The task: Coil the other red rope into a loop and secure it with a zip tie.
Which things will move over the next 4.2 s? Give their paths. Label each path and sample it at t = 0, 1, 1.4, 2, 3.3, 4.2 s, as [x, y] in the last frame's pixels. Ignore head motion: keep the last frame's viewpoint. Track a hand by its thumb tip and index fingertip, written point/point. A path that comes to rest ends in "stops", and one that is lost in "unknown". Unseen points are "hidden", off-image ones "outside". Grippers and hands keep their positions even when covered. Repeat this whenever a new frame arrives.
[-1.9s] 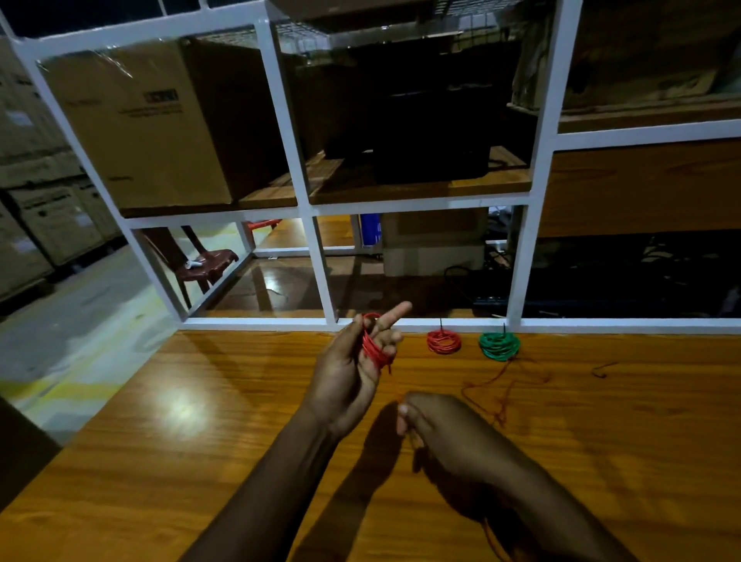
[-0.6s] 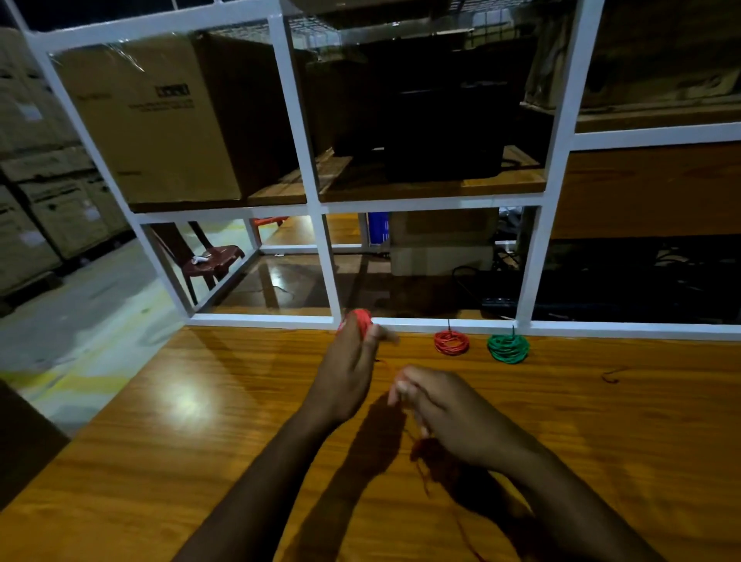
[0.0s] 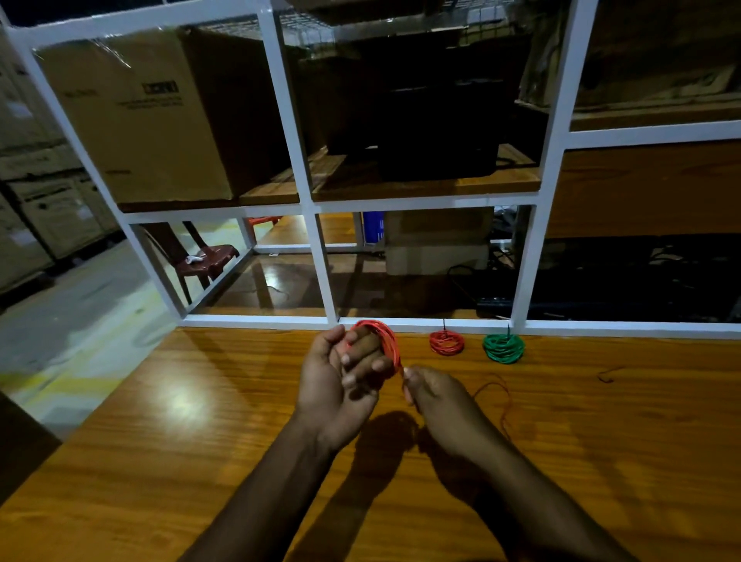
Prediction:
red rope: [377, 343] [343, 319] [399, 387] [367, 346] [399, 369] [392, 380]
left hand: [347, 322]/[361, 337] [322, 290]/[351, 289] [391, 354]/[389, 402] [373, 343]/[386, 359] [380, 347]/[386, 372] [387, 359]/[392, 397]
right hand: [405, 364]/[406, 401] [368, 408]/[377, 439] [417, 346]/[417, 366] [398, 378]/[398, 406] [426, 357]/[422, 378] [411, 371]/[414, 373]

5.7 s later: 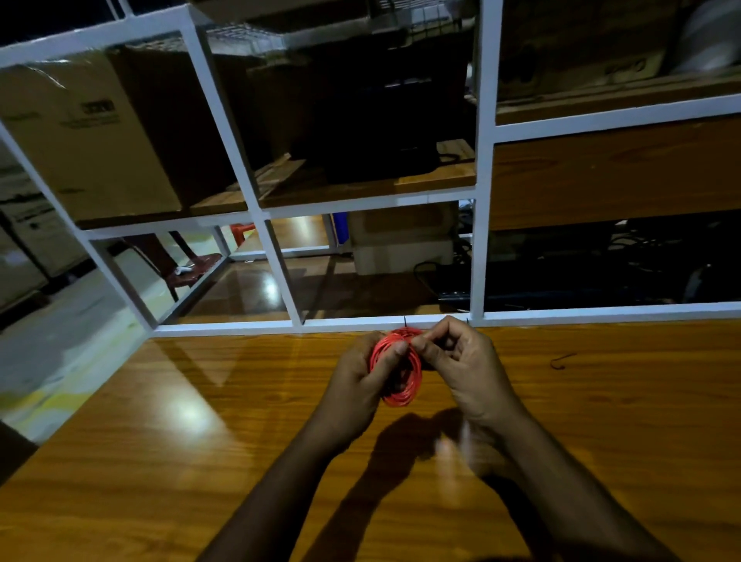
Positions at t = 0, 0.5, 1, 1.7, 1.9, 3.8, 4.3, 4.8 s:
red rope: [397, 369] [450, 395] [458, 391] [444, 381] [446, 388] [578, 406] [569, 408] [562, 409]
left hand: [403, 343]/[408, 356] [448, 381]/[452, 375] [456, 372]/[461, 352] [437, 366]/[441, 365] [441, 368]/[448, 367] [571, 384]/[593, 392] unknown
right hand: [413, 338]/[419, 345] [463, 354]/[459, 359] [464, 362]/[462, 363] [446, 377]/[444, 357] [454, 378]/[447, 361] [569, 381]/[551, 363] unknown

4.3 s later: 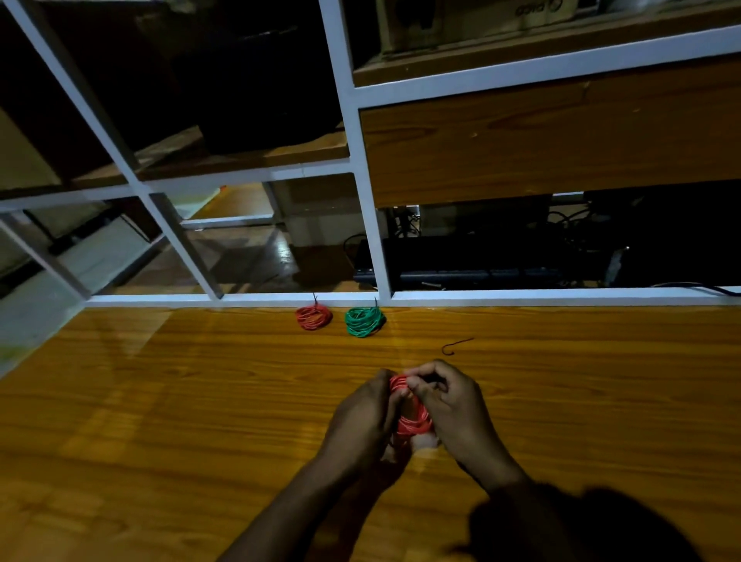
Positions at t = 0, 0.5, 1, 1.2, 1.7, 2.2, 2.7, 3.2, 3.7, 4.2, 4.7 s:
red rope: [397, 404] [408, 402] [405, 394] [400, 395] [377, 392] [345, 390] [311, 391] [308, 382] [316, 380] [319, 393] [320, 404]
black zip tie: [454, 344] [454, 344] [454, 344] [442, 346] [406, 353] [376, 355] [345, 357] [313, 358] [313, 351] [332, 359] [334, 363]

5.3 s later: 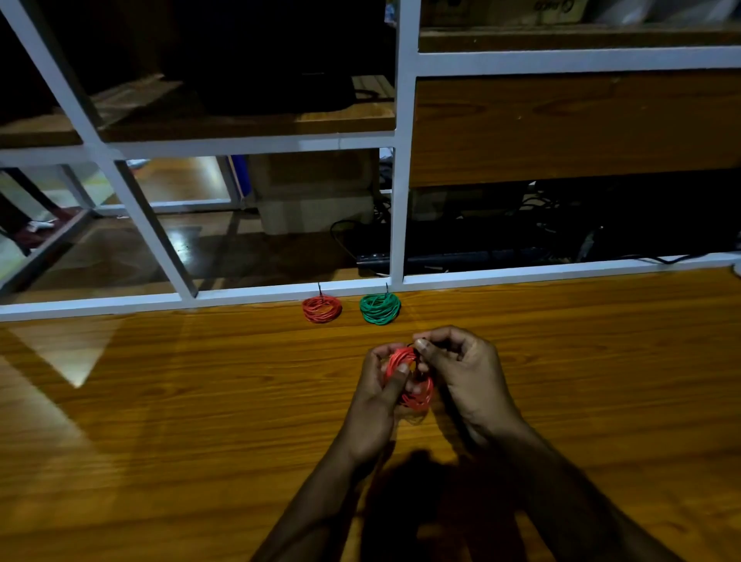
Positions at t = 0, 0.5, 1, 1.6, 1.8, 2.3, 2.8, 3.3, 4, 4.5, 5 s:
red rope: [409, 377] [405, 376] [409, 377] [410, 371] [408, 371] [404, 359] [406, 362] [404, 362] [403, 364] [405, 366] [405, 372]
black zip tie: [416, 353] hidden hidden hidden hidden [415, 330] [414, 330] [413, 331] [418, 327] [420, 327] [425, 332]
left hand: [407, 365]/[407, 351] [408, 354]/[411, 331] [400, 347]/[409, 342] [393, 341]/[404, 333] [395, 340]/[406, 330] [400, 334]/[409, 321] [402, 332]/[408, 321] [403, 332]/[405, 319] [408, 331]/[409, 316] [408, 334]/[409, 327] [415, 339]/[419, 331]
right hand: [420, 343]/[415, 340] [409, 355]/[403, 349] [411, 346]/[414, 329] [400, 354]/[410, 328] [409, 347]/[424, 315] [415, 336]/[451, 298] [420, 334]/[448, 303] [416, 334]/[444, 303] [418, 335]/[444, 303] [418, 334]/[446, 299] [424, 333]/[438, 303]

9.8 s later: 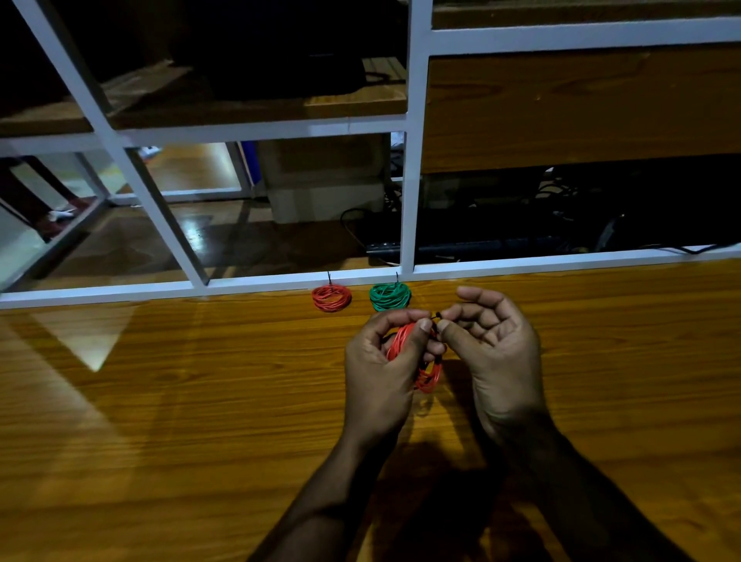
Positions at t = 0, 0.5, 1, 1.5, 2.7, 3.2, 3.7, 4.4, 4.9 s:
right hand: [436, 323]/[459, 290] [436, 324]/[459, 293] [435, 325]/[457, 294] [436, 325]/[457, 293] [428, 329]/[455, 290] [433, 327]/[460, 296] [431, 329]/[438, 319] stops

